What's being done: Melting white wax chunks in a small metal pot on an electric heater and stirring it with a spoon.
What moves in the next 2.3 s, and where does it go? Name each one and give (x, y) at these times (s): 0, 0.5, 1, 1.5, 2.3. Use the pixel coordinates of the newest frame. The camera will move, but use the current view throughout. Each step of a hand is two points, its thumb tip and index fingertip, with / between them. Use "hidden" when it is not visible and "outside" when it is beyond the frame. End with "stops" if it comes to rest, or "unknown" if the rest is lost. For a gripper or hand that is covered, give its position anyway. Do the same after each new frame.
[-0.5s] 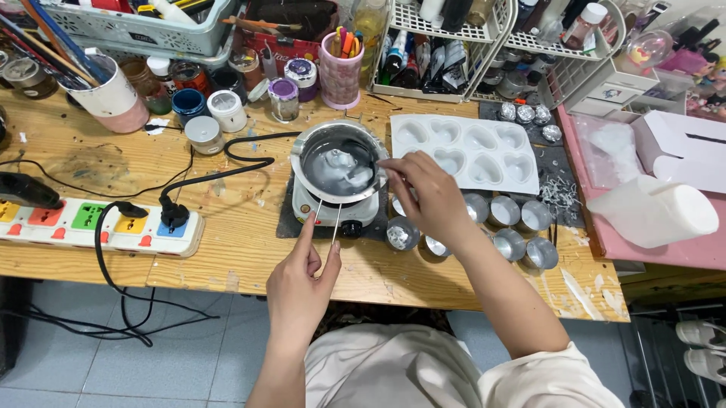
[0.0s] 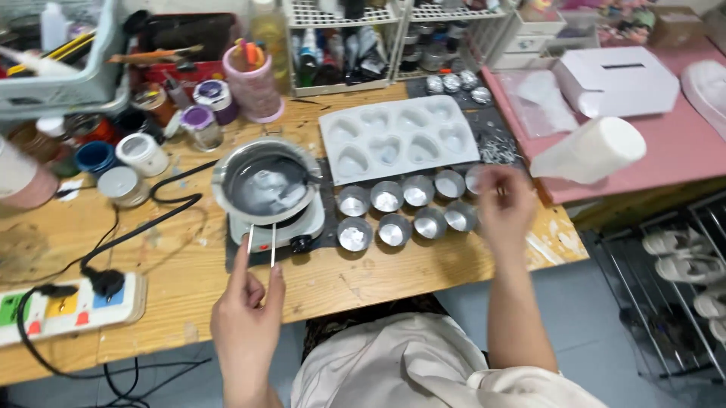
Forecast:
metal tweezers: (493, 191) (505, 188) (537, 153) (355, 122) (246, 134)
right hand: (482, 177)/(484, 173) (503, 201)/(512, 202) (536, 171)/(536, 166) (377, 114)/(378, 108) (260, 135)/(257, 119)

